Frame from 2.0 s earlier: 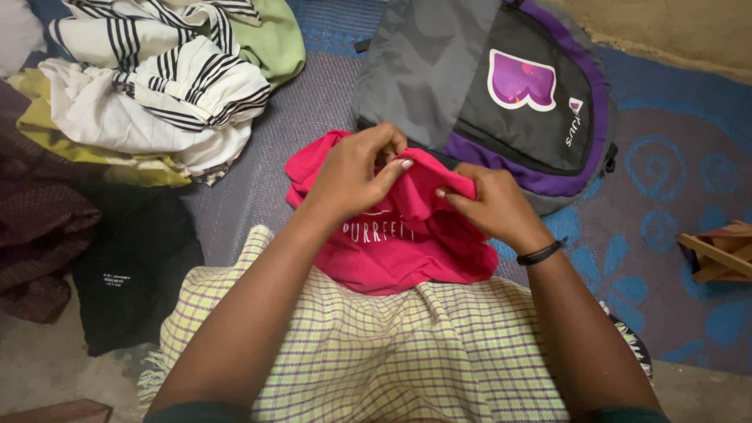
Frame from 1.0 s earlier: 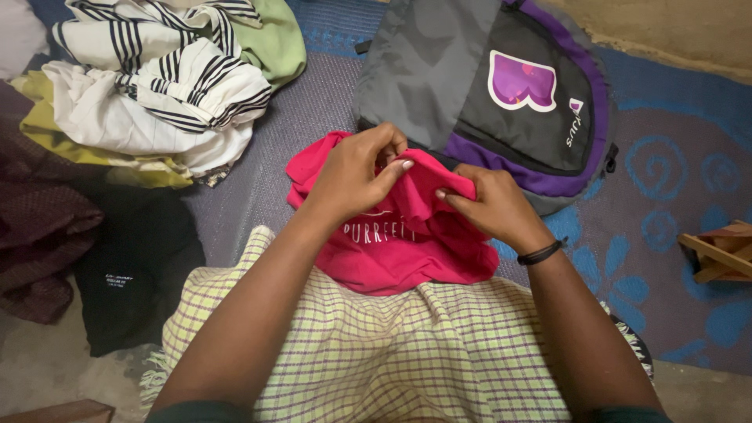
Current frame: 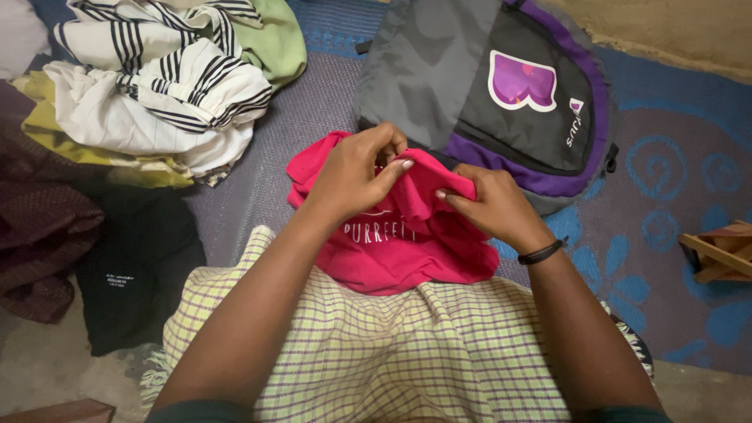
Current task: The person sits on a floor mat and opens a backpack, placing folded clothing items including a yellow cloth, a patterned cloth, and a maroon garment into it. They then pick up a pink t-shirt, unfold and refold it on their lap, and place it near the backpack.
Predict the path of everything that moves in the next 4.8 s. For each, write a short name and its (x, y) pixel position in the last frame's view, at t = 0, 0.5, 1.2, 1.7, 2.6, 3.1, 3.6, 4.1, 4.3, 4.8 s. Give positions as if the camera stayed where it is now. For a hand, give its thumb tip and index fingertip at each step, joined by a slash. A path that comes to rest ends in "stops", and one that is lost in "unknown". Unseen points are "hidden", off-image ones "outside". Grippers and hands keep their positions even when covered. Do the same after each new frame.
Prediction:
pink t-shirt: (394, 221) (394, 218) (396, 187) (399, 183) (399, 185) (401, 197) (398, 186) (398, 182) (397, 181) (405, 222)
left hand: (408, 164)/(397, 152) (406, 160)/(396, 148) (331, 100)/(320, 98) (335, 102)/(321, 101) (325, 93)/(306, 66) (355, 114)/(332, 86) (339, 104)/(331, 74) (325, 103)/(325, 83) (332, 98)/(326, 85) (427, 174)/(419, 159)
right hand: (439, 194)/(448, 188) (438, 198)/(445, 184) (493, 164)/(502, 158) (524, 148)/(525, 142) (521, 153)/(521, 147) (522, 156)/(521, 147) (538, 144)/(539, 138) (559, 130)/(555, 128) (587, 119)/(581, 124) (458, 199)/(478, 148)

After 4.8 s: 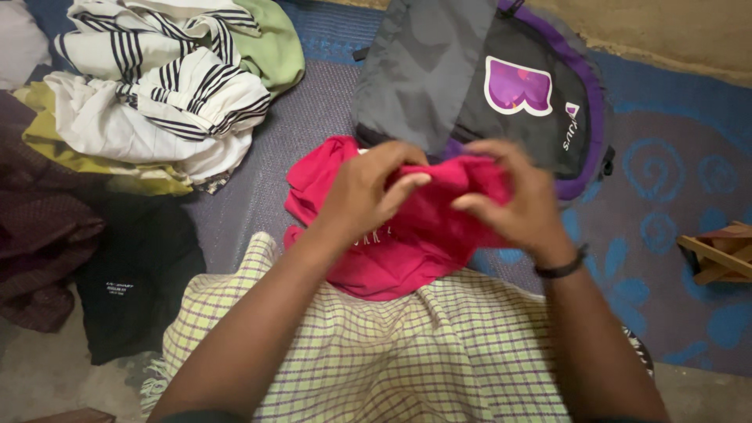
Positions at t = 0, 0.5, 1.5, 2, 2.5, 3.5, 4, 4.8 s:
pink t-shirt: (405, 226) (417, 214) (459, 191) (461, 188) (446, 195) (432, 208) (437, 202) (439, 199)
left hand: (426, 177)/(419, 163) (402, 177)/(399, 157) (365, 133)/(362, 128) (346, 109)/(347, 114) (351, 114)/(348, 117) (392, 181)/(400, 161) (374, 134)/(369, 137) (362, 124)/(362, 126)
right hand: (458, 202)/(477, 151) (541, 150)/(537, 143) (730, 141)/(698, 139) (725, 134)/(699, 137) (626, 130)/(641, 122) (530, 148)/(530, 135) (574, 134)/(574, 125) (567, 136)/(567, 129)

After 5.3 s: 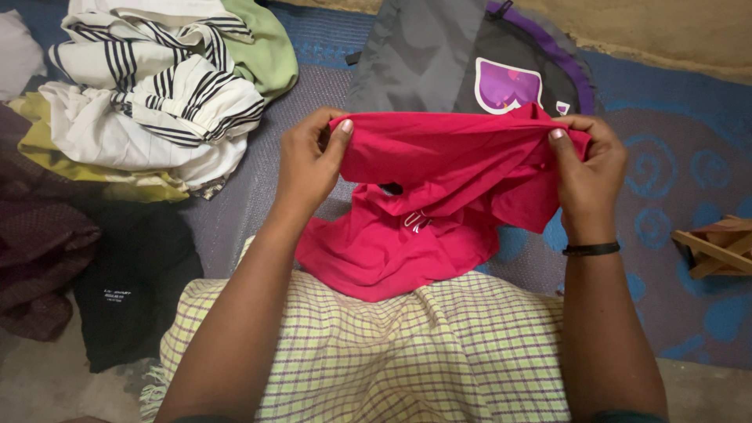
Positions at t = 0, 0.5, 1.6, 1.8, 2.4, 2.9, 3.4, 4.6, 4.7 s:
pink t-shirt: (429, 197) (428, 197) (428, 197) (427, 198) (424, 191) (426, 189) (426, 190) (425, 211) (424, 214)
left hand: (348, 124)/(349, 124) (348, 125)/(350, 125) (349, 124)/(350, 125) (349, 124)/(350, 127) (320, 101)/(327, 127) (230, 82)/(255, 105) (259, 86)/(275, 114) (423, 187)/(421, 174) (425, 192)/(422, 173)
right hand: (554, 131)/(554, 125) (553, 132)/(553, 123) (554, 131)/(554, 122) (554, 130)/(554, 121) (565, 128)/(566, 116) (685, 112)/(681, 104) (649, 115)/(662, 98) (451, 183)/(451, 171) (447, 185)/(448, 170)

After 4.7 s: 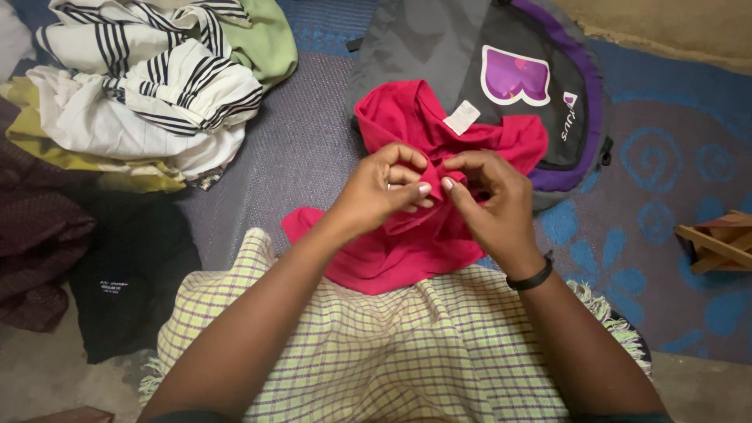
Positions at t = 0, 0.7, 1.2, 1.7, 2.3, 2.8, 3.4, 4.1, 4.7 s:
pink t-shirt: (425, 209) (419, 212) (416, 218) (409, 221) (416, 199) (347, 160) (363, 185) stops
grey and purple backpack: (479, 87) (479, 87) (479, 87) (479, 87) (479, 87) (479, 87) (486, 97) (492, 92) (556, 148)
left hand: (426, 186)/(424, 166) (424, 183)/(420, 153) (431, 193)/(429, 131) (420, 193)/(430, 131) (408, 208)/(428, 178) (206, 81)/(191, 68) (405, 174)/(366, 155) (446, 118)/(399, 104) (537, 113)/(485, 103)
right hand: (449, 180)/(451, 163) (435, 194)/(434, 162) (431, 192)/(434, 164) (430, 201)/(423, 168) (429, 202)/(420, 172) (654, 119)/(683, 93) (614, 143)/(622, 177) (593, 155)/(591, 168) (597, 271)/(598, 278)

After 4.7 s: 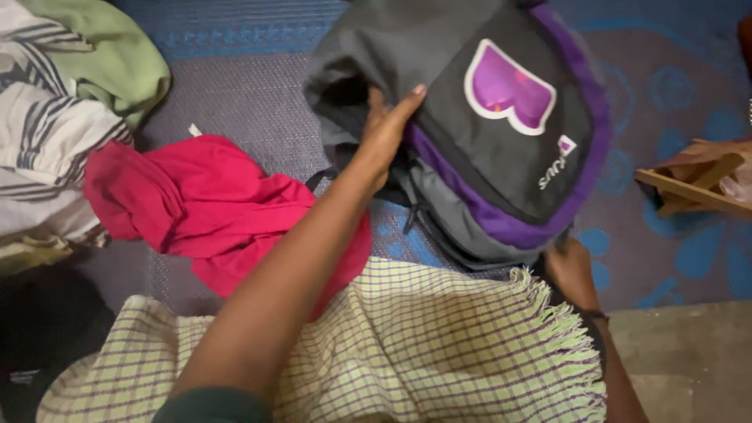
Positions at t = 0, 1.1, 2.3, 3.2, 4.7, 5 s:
pink t-shirt: (229, 214) (229, 214) (177, 230) (256, 209) (251, 229) (240, 231)
grey and purple backpack: (464, 123) (539, 142) (352, 225) stops
left hand: (420, 93)/(378, 84) (539, 401)/(544, 390) (277, 221)/(266, 188) (124, 170)/(111, 144) (272, 210)/(276, 173) (273, 186)/(268, 157)
right hand: (546, 242)/(550, 247) (583, 266)/(597, 278) (327, 216)/(338, 206) (539, 103)/(526, 103) (318, 217)/(316, 183) (304, 220)/(306, 174)

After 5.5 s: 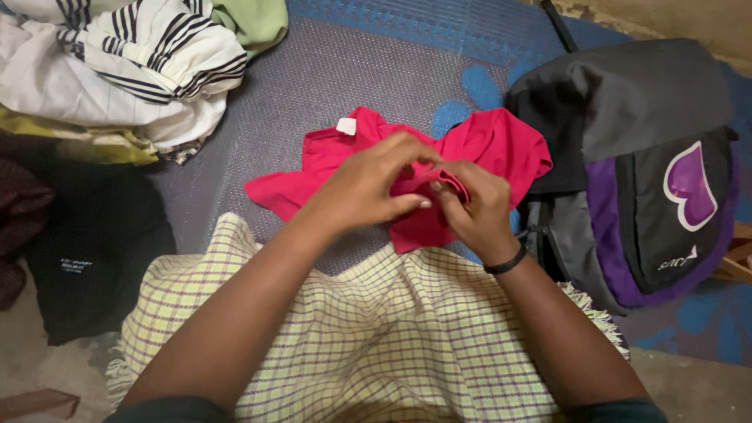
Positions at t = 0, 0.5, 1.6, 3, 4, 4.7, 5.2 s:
pink t-shirt: (417, 179) (434, 180) (471, 163) (487, 175) (465, 162) stops
left hand: (421, 204)/(431, 160) (396, 185)/(398, 173) (360, 114)/(366, 106) (410, 181)/(402, 149) (437, 195)/(445, 170) (383, 142)/(375, 136) (367, 118)/(368, 116)
right hand: (442, 185)/(435, 172) (564, 172)/(554, 167) (685, 143)/(656, 137) (637, 129)/(628, 128) (440, 189)/(442, 151) (546, 135)/(546, 120) (554, 130)/(554, 118)

